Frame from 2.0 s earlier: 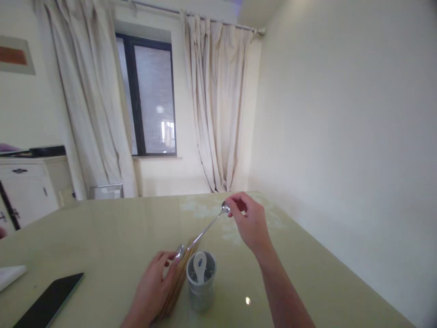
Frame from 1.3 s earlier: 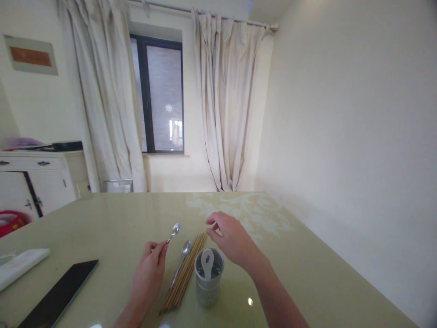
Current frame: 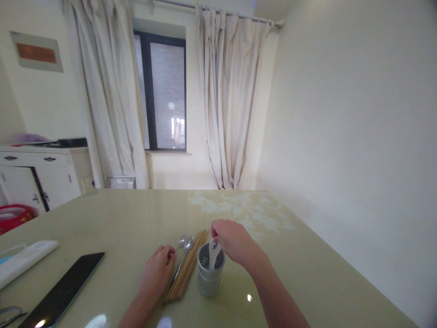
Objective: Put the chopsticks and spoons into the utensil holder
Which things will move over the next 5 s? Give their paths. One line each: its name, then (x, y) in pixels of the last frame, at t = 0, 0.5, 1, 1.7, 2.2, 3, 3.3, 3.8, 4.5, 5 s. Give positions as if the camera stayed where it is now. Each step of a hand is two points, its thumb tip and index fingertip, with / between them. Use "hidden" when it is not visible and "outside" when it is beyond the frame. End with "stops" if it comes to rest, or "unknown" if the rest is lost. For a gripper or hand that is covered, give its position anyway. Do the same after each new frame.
gray utensil holder: (211, 272) (211, 272) (211, 272) (211, 272) (210, 269) (221, 255) (224, 254) (225, 253) (221, 257) (215, 270)
white ceramic soup spoon: (214, 252) (214, 230) (187, 239) (171, 237) (173, 241) (170, 248) stops
wooden chopstick: hidden hidden hidden hidden hidden hidden hidden hidden (203, 235) (227, 243)
left hand: (172, 253)/(175, 257) (174, 252)/(177, 257) (185, 246)/(186, 236) (166, 243)/(170, 248) (165, 247)/(169, 252) (168, 245)/(168, 242) (193, 255)/(195, 255) (193, 262)/(195, 265) (197, 248)/(195, 259) (206, 265)/(209, 258)
right hand: (219, 237)/(215, 240) (227, 215)/(225, 216) (195, 231)/(191, 232) (237, 246)/(228, 238) (219, 271)/(217, 241) (214, 263)/(226, 234) (217, 259)/(229, 234) (218, 257)/(230, 234) (214, 266)/(227, 236) (235, 244)/(227, 233)

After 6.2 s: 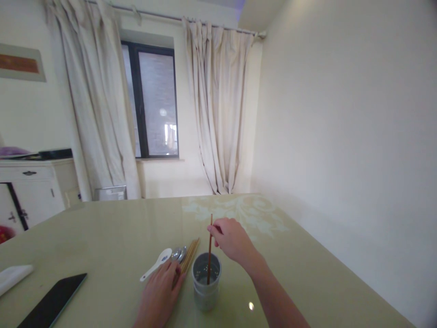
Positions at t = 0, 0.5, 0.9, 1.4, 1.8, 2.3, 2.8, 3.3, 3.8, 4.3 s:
wooden chopstick: hidden hidden (192, 235) (198, 235) (219, 231) (214, 248) (212, 248) (208, 256) stops
wooden chopstick: hidden hidden hidden hidden hidden hidden (193, 254) (191, 240) (194, 239) (223, 235)
left hand: (182, 273)/(181, 279) (185, 273)/(183, 285) (178, 260)/(178, 258) (178, 274)/(179, 261) (182, 271)/(183, 274) (181, 277)/(180, 284) (184, 275)/(182, 285) (183, 268)/(183, 269) (181, 266)/(185, 265) (177, 273)/(179, 279)
right hand: (210, 227)/(213, 242) (213, 230)/(214, 241) (212, 226)/(219, 235) (205, 217)/(207, 224) (228, 206)/(230, 212) (219, 226)/(219, 239) (218, 228)/(222, 242) (199, 230)/(198, 239) (203, 219)/(203, 227) (228, 207)/(228, 213)

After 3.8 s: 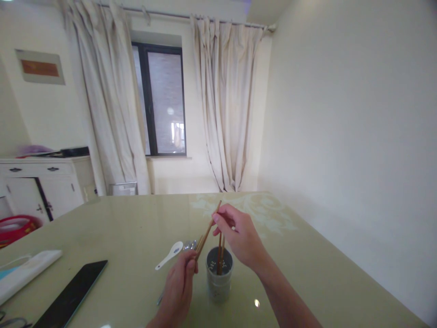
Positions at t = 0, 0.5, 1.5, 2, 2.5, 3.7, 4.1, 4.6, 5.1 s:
wooden chopstick: (208, 231) (236, 229) (227, 244) (227, 244) (227, 244) hidden hidden hidden hidden
wooden chopstick: hidden hidden (203, 249) (239, 222) (231, 242) hidden hidden hidden hidden
wooden chopstick: hidden hidden hidden hidden (196, 252) (202, 232) (208, 245) (227, 246) hidden
left hand: (192, 257)/(196, 257) (188, 265)/(189, 270) (196, 261)/(195, 261) (190, 256)/(191, 260) (186, 266)/(187, 272) (194, 252)/(193, 255) (190, 263)/(195, 262) (185, 265)/(187, 266) (194, 256)/(192, 266)
right hand: (214, 214)/(214, 221) (239, 203)/(238, 209) (208, 228)/(207, 234) (260, 188)/(257, 188) (231, 207)/(232, 216) (220, 210)/(220, 216) (218, 210)/(216, 217) (227, 204)/(220, 213) (227, 207)/(223, 207)

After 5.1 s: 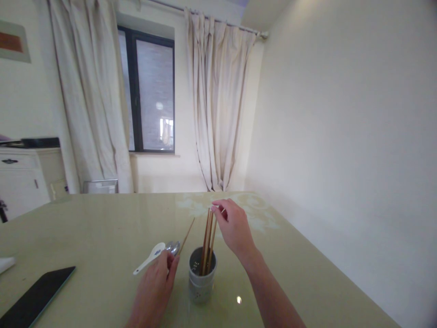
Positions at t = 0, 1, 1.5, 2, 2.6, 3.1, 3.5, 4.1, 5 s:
white ceramic soup spoon: (152, 256) (152, 256) (152, 256) (152, 256) (152, 256) (156, 253) (157, 253) (174, 242) (231, 229)
long metal spoon: (174, 249) (174, 249) (176, 252) (176, 250) (207, 230) (201, 241) (197, 248) stops
wooden chopstick: (185, 240) (211, 234) (211, 244) hidden hidden hidden hidden hidden hidden
left hand: (176, 257)/(174, 268) (163, 265)/(165, 263) (167, 258)/(168, 265) (173, 265)/(173, 261) (156, 263)/(158, 253) (154, 261)/(157, 258) (151, 260)/(157, 254) (169, 258)/(174, 246) (165, 254)/(167, 245)
right hand: (213, 207)/(209, 207) (225, 198)/(223, 201) (212, 208)/(208, 206) (190, 230)/(183, 224) (225, 204)/(221, 207) (208, 218)/(204, 223) (200, 229)/(198, 234) (186, 227)/(188, 216) (244, 223)/(243, 225)

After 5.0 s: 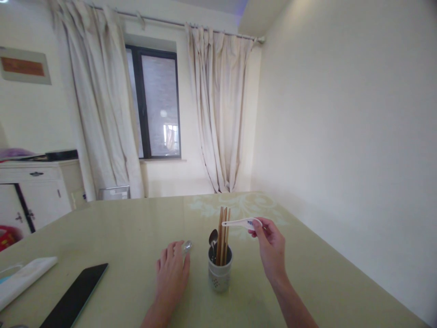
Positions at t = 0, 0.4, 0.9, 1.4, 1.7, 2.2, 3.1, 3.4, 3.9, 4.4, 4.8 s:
white ceramic soup spoon: (244, 223) (231, 246) (223, 257) (220, 259) stops
long metal spoon: (186, 249) (186, 249) (193, 253) (191, 255) (193, 246) (216, 262) (252, 233) (249, 231) (244, 237) (233, 244) (226, 243)
left hand: (183, 252)/(184, 244) (181, 260)/(185, 257) (182, 262)/(187, 261) (182, 260)/(187, 261) (185, 251)/(190, 251) (205, 271)/(212, 262) (219, 272)/(209, 246) (219, 270)/(211, 246) (219, 271)/(212, 247) (220, 274)/(212, 250) (218, 273)/(212, 251)
right hand: (255, 220)/(253, 222) (234, 237)/(232, 237) (220, 254)/(217, 256) (215, 261)/(212, 248) (214, 261)/(211, 246) (219, 265)/(214, 253) (263, 227)/(258, 227) (256, 228)/(255, 223) (248, 229)/(246, 226) (232, 235)/(228, 240) (227, 239)/(223, 243)

